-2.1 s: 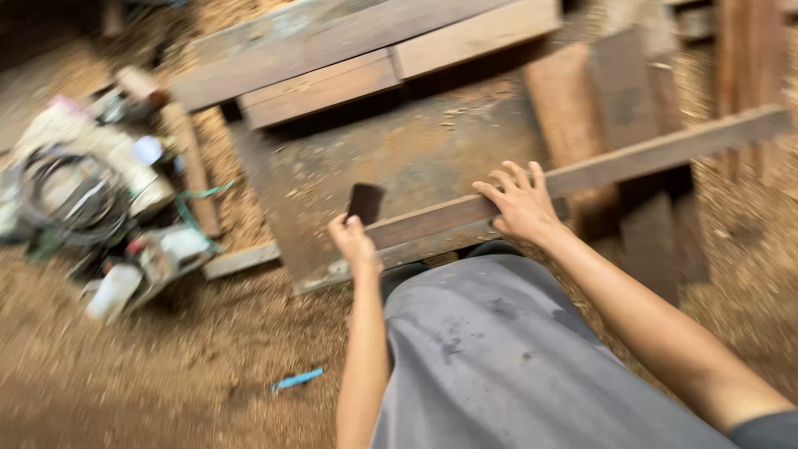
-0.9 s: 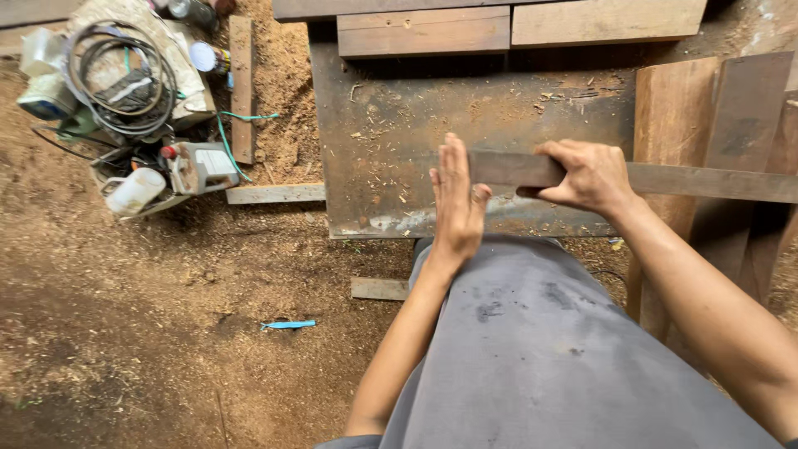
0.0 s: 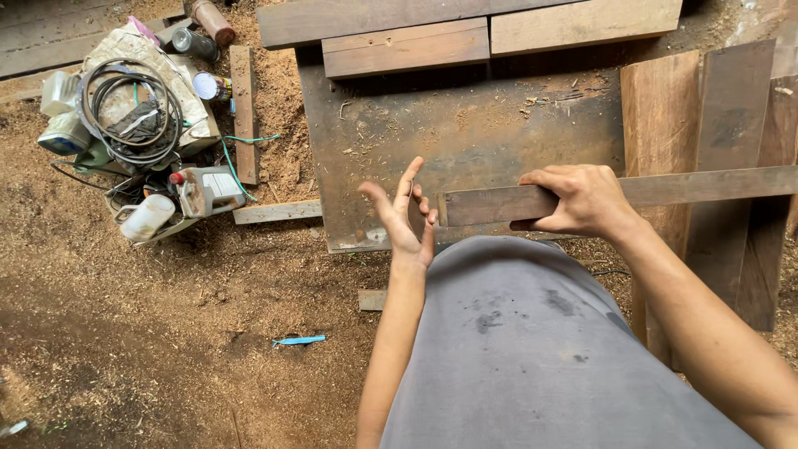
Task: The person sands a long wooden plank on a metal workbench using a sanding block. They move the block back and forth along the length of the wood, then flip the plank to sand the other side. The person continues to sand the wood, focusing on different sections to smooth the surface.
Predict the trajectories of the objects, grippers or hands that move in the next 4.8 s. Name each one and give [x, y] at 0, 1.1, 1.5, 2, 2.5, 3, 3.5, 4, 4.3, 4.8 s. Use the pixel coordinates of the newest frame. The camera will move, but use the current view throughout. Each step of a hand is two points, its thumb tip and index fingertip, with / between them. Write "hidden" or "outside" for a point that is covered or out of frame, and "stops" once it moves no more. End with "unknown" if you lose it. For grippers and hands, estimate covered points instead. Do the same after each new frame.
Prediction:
long narrow wooden plank: [648, 191] [635, 190] [640, 192] [644, 194] [652, 203] [656, 200] [659, 201] [631, 203] [604, 214] [610, 210]
small dark sanding pad: [413, 193] [425, 193] [430, 192] [442, 211] [444, 206] [446, 202] [459, 242] [412, 220] [397, 226] [426, 199]
left hand: [363, 189]/[418, 160] [443, 196]/[419, 162] [422, 202]/[426, 153] [456, 216]/[451, 173] [440, 181]/[436, 148] [449, 198]/[447, 158] [436, 207]/[438, 166] [404, 197]/[416, 180] [387, 203]/[393, 187] [409, 176]/[422, 165]
right hand: [521, 223]/[526, 182] [504, 217]/[507, 173] [515, 212]/[502, 174] [519, 225]/[506, 184] [517, 233]/[508, 188] [523, 232]/[518, 186] [535, 201]/[539, 165] [489, 217]/[494, 181] [480, 218]/[471, 193] [435, 227]/[432, 200]

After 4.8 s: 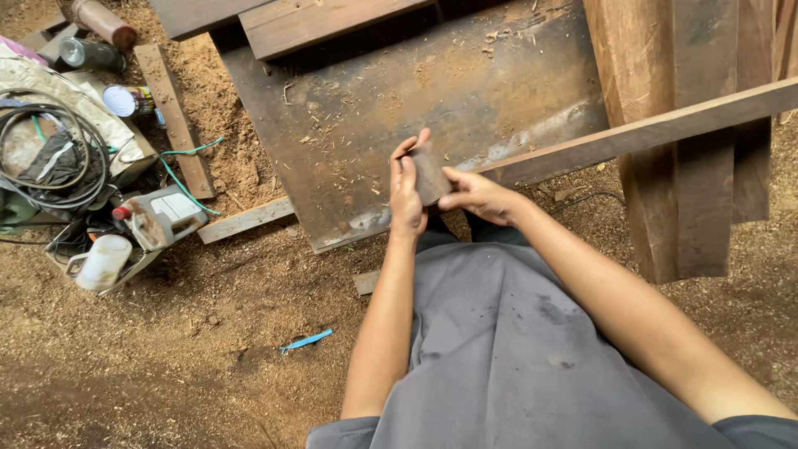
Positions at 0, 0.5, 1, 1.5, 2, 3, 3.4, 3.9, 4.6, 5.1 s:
long narrow wooden plank: [630, 138] [611, 144] [594, 153] [586, 157] [606, 157] [593, 123] [607, 141] [603, 137] [589, 145] [596, 131]
small dark sanding pad: [428, 176] [504, 163] [489, 168] [440, 185] [447, 181] [399, 191] [425, 178] [493, 161] [548, 145] [567, 124]
left hand: [404, 156]/[414, 140] [426, 200]/[403, 175] [423, 198]/[409, 174] [413, 206]/[399, 177] [430, 210]/[423, 172] [389, 211]/[382, 182] [399, 213]/[391, 184] [446, 211]/[441, 162] [479, 192]/[490, 158] [464, 183]/[476, 135]
right hand: [445, 204]/[432, 175] [513, 175]/[507, 157] [504, 182]/[493, 164] [429, 208]/[420, 192] [440, 204]/[435, 195] [400, 204]/[395, 186] [403, 204]/[399, 188] [480, 192]/[472, 167] [533, 169]/[525, 146] [549, 157]/[544, 130]

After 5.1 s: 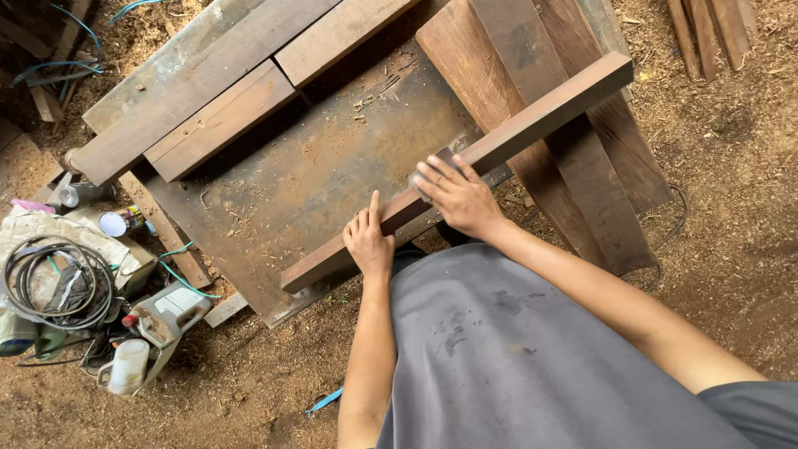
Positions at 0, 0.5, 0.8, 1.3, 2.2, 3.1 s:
long narrow wooden plank: [468, 166] [449, 173] [438, 180] [432, 186] [468, 159] [448, 181]
small dark sanding pad: [436, 168] [468, 146] [463, 159] [457, 175] [430, 190] [454, 170]
left hand: [382, 234]/[373, 193] [437, 200]/[421, 164] [410, 210]/[405, 171] [415, 224]/[404, 177] [417, 214]/[412, 179] [423, 214]/[421, 182]
right hand: [431, 200]/[417, 179] [456, 174]/[446, 152] [449, 192]/[436, 169] [442, 207]/[433, 183] [445, 206]/[418, 174] [466, 195]/[436, 163]

